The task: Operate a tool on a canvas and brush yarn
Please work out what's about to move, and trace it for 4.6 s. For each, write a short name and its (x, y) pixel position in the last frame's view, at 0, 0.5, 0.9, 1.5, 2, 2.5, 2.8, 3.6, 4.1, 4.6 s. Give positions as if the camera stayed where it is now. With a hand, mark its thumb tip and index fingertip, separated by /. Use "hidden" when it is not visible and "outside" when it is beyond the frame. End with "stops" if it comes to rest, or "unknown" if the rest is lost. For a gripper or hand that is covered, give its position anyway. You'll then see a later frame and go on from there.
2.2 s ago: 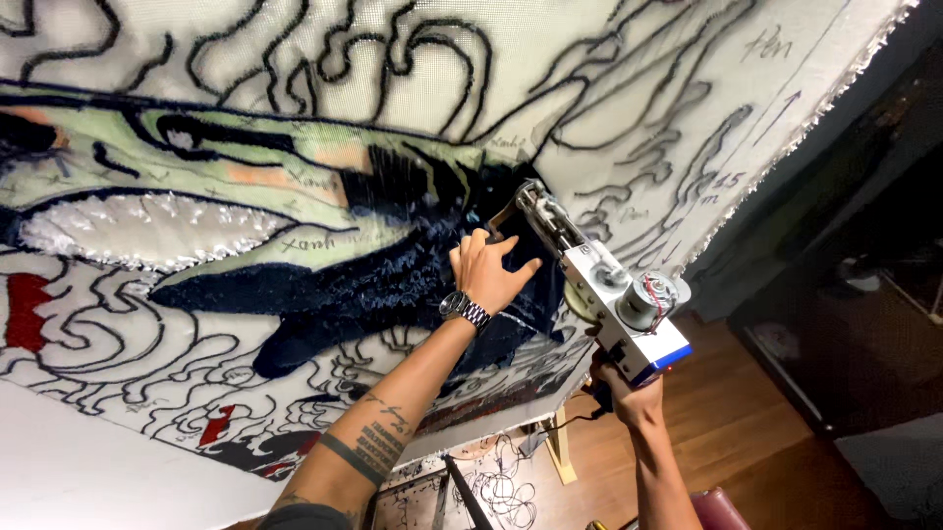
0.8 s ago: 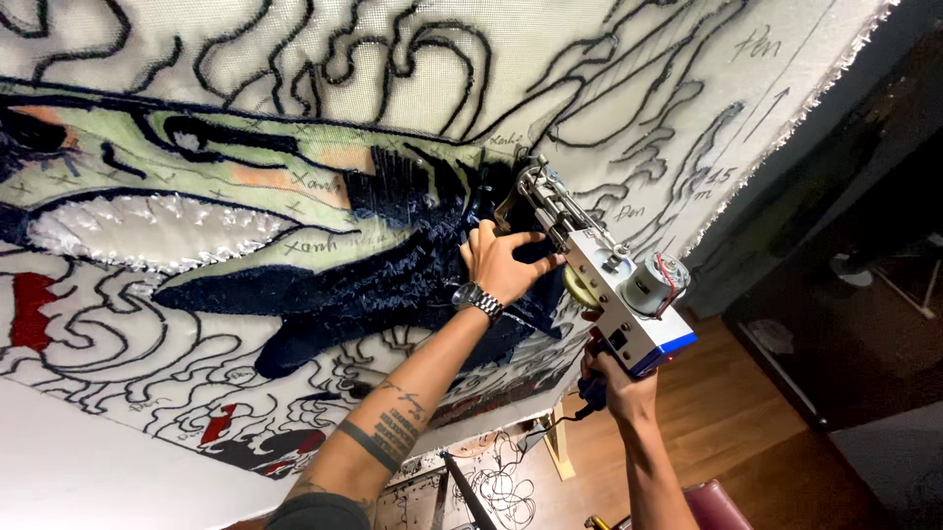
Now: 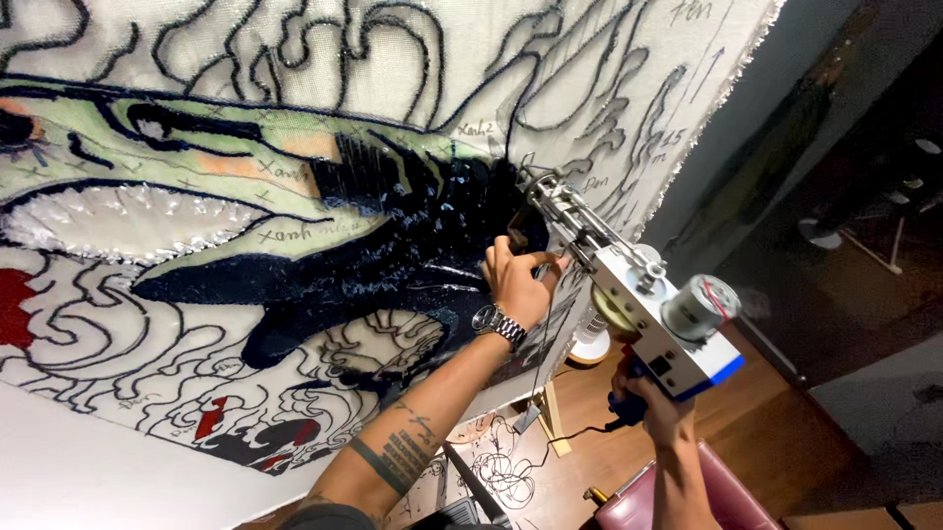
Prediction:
white and blue tufting gun: (634, 294) (605, 281) (595, 272) (574, 282) (585, 280) (586, 277) (581, 274) (575, 260) (589, 263) (577, 280)
left hand: (566, 257)/(558, 260) (542, 263)/(535, 261) (536, 258)/(529, 257) (530, 256)/(522, 253) (534, 255)/(523, 254) (537, 257)/(527, 256) (532, 254)/(522, 253) (513, 241)/(501, 238) (475, 174)/(463, 199) (474, 160)/(458, 187)
right hand: (626, 378)/(620, 350) (602, 363)/(595, 344) (590, 352)/(584, 348) (604, 343)/(616, 345) (612, 346)/(626, 350) (616, 353)/(629, 358) (609, 346)/(624, 348) (564, 327)/(571, 326) (593, 339)/(587, 316) (591, 348)/(598, 346)

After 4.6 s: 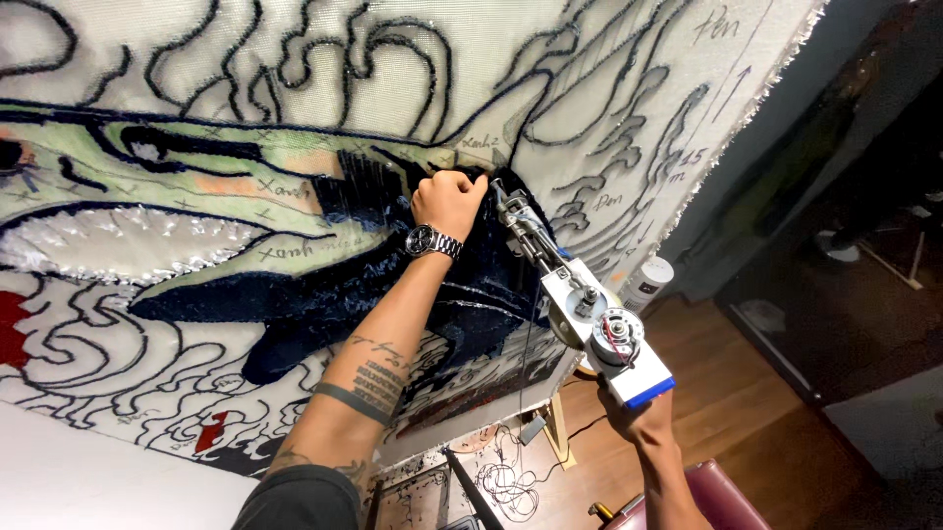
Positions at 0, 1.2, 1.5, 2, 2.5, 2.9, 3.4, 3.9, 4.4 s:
white and blue tufting gun: (589, 306) (583, 294) (584, 293) (581, 292) (581, 294) (580, 295) (577, 294) (587, 284) (589, 259)
left hand: (484, 178)/(467, 206) (487, 182)/(472, 201) (487, 183)/(474, 202) (486, 183)/(476, 199) (486, 184)/(476, 199) (486, 184)/(475, 200) (482, 190)/(471, 206) (523, 247)/(522, 235) (498, 246)/(495, 258)
right hand: (604, 380)/(611, 377) (601, 370)/(616, 375) (599, 370)/(626, 382) (598, 367)/(622, 379) (603, 371)/(633, 382) (613, 369)/(635, 376) (608, 363)/(617, 315) (650, 338)/(634, 278) (645, 333)/(643, 294)

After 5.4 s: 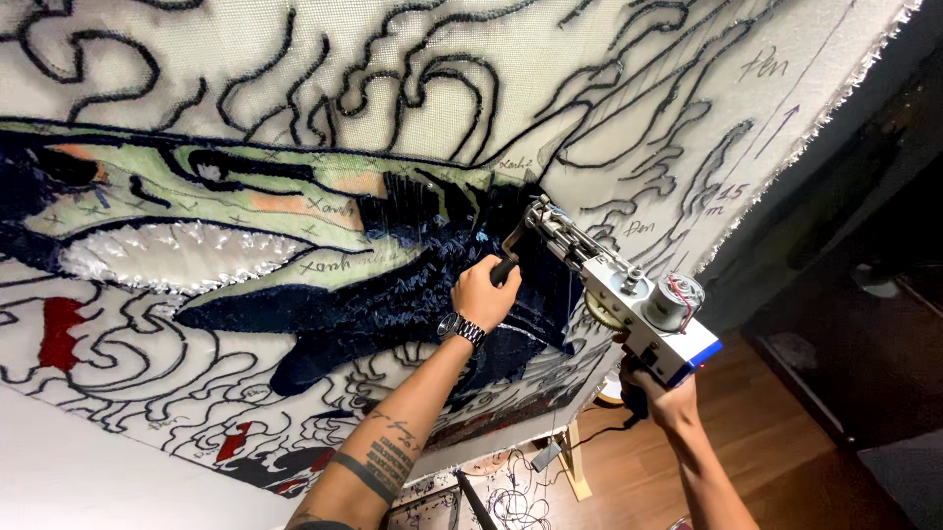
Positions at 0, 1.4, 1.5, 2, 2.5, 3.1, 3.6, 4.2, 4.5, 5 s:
white and blue tufting gun: (625, 297) (613, 296) (614, 296) (611, 296) (615, 290) (631, 299) (676, 347) (672, 345) (661, 335) (636, 311)
left hand: (517, 271)/(507, 281) (507, 265)/(492, 279) (507, 263)/(491, 279) (506, 259)/(488, 274) (511, 254)/(500, 269) (576, 281)/(554, 258) (599, 300)/(590, 305) (591, 315)/(586, 314) (584, 309)/(579, 308) (569, 288)/(561, 287)
right hand: (619, 373)/(635, 368) (609, 374)/(601, 349) (608, 372)/(600, 350) (601, 371)/(600, 364) (605, 367)/(603, 352) (623, 378)/(620, 352) (667, 437)/(664, 409) (669, 439)/(661, 401) (666, 425)/(655, 394) (629, 393)/(627, 374)

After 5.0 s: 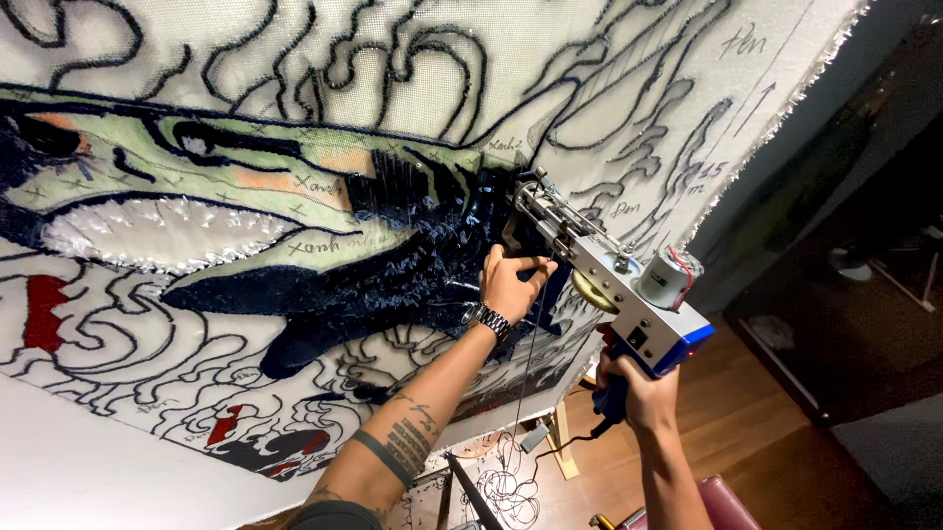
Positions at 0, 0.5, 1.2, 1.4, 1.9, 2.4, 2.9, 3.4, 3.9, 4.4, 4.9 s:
white and blue tufting gun: (616, 284) (592, 277) (598, 265) (600, 262) (611, 275) (656, 323) (641, 312) (633, 302) (605, 286) (612, 274) (583, 272)
left hand: (552, 264)/(545, 264) (534, 254)/(523, 247) (544, 252)/(519, 230) (547, 251)/(521, 227) (558, 254)/(546, 243) (579, 282)/(573, 281) (567, 288)/(563, 285) (562, 284)/(557, 282) (551, 267)/(541, 267) (550, 256)/(532, 249) (531, 248)/(516, 241)
right hand: (608, 360)/(607, 342) (591, 345)/(601, 343) (584, 344)/(581, 337) (587, 342)/(583, 341) (597, 354)/(595, 335) (641, 408)/(644, 382) (638, 398)/(630, 362) (632, 388)/(622, 351) (615, 365)/(619, 352) (610, 349)/(613, 328) (594, 352)/(615, 359)

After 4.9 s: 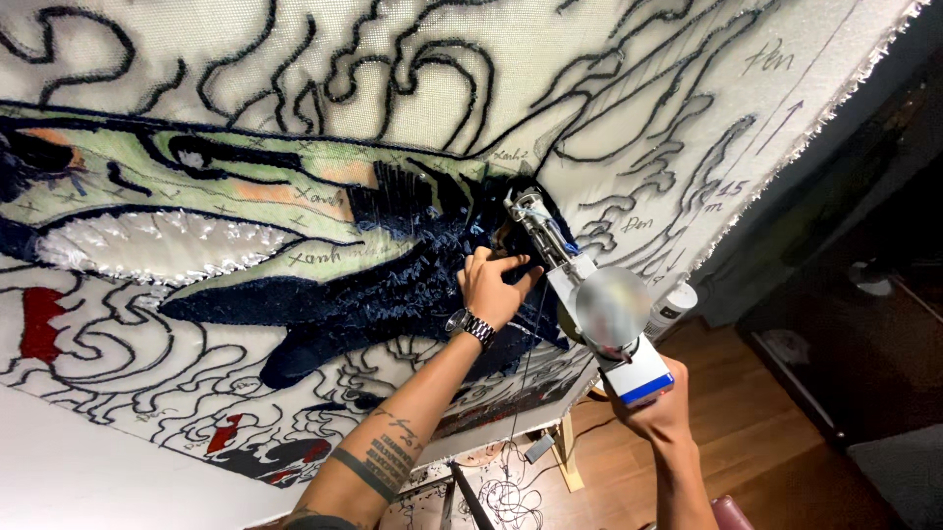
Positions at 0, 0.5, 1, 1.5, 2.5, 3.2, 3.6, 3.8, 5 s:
white and blue tufting gun: (594, 296) (616, 301) (641, 351) (642, 343) (609, 298) (600, 299) (605, 294) (609, 291) (671, 355)
left hand: (541, 269)/(525, 260) (562, 276)/(541, 262) (572, 302)/(565, 297) (572, 300)/(564, 294) (552, 271)/(534, 264) (547, 269)/(521, 255) (554, 273)/(521, 246) (558, 271)/(524, 242) (593, 310)/(585, 305)
right hand: (604, 382)/(627, 391) (610, 383)/(602, 360) (631, 441)/(622, 403) (636, 437)/(627, 395) (604, 381)/(603, 363) (583, 379)/(591, 371) (586, 377)/(592, 374) (590, 374)/(593, 365) (667, 449)/(654, 415)

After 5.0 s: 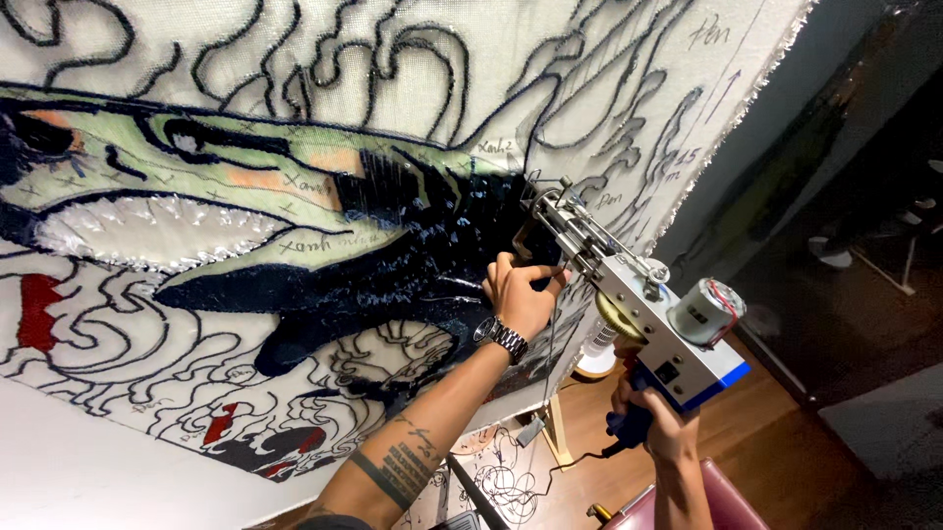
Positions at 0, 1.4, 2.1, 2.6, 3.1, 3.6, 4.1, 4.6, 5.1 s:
white and blue tufting gun: (638, 305) (593, 268) (581, 256) (589, 248) (605, 271) (645, 314) (618, 298) (605, 285) (590, 266)
left hand: (568, 272)/(561, 269) (541, 244)/(529, 243) (531, 237)/(505, 221) (540, 234)/(512, 213) (547, 246)/(542, 245) (555, 265)/(546, 245) (550, 264)/(544, 265) (544, 258)/(538, 258) (534, 243)/(525, 238)
right hand: (638, 386)/(625, 358) (593, 339)/(589, 326) (570, 329)/(563, 313) (580, 319)/(579, 324) (599, 347)/(594, 323) (630, 407)/(623, 369) (611, 383)/(605, 356) (604, 360)/(596, 347) (576, 350)/(569, 334)

